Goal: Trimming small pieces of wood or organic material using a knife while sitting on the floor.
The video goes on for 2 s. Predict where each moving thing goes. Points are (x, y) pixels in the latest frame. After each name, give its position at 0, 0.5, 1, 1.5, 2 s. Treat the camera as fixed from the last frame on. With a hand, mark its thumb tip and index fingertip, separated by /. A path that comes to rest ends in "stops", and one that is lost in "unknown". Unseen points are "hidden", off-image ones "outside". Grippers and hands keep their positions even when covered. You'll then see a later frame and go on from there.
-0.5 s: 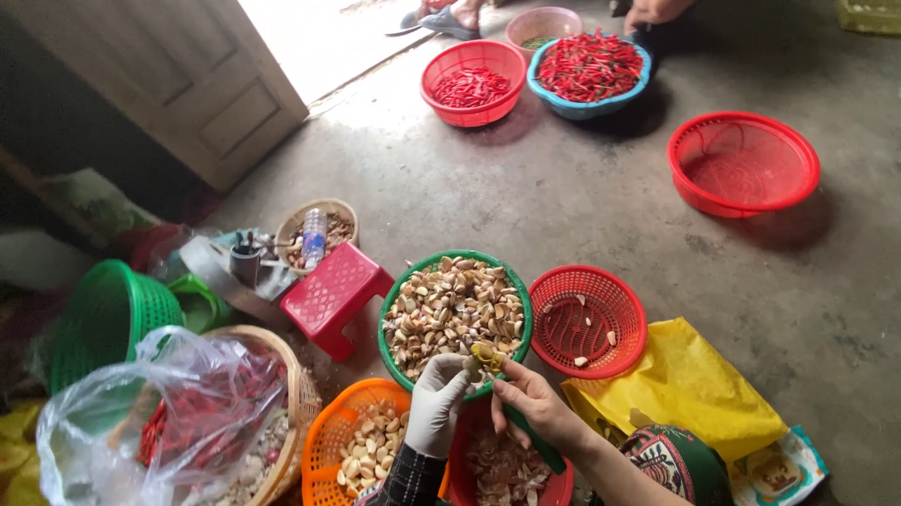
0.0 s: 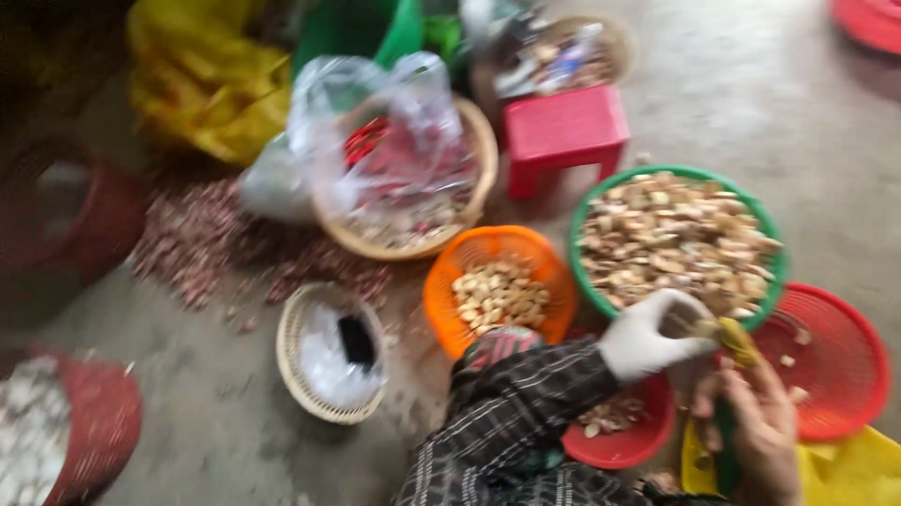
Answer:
green-handled knife: (728, 415) (754, 411) (648, 356) (661, 364) (675, 358)
garlic clove: (708, 330) (683, 298) (655, 343) (639, 342) (635, 350)
left hand: (707, 346)/(700, 320) (667, 302)/(680, 294) (641, 335)/(652, 335) (624, 353)/(633, 339) (631, 341)/(635, 332)
right hand: (731, 377)/(724, 338) (760, 378)/(756, 324) (660, 405)/(678, 342) (670, 407)/(683, 348) (679, 402)/(695, 348)

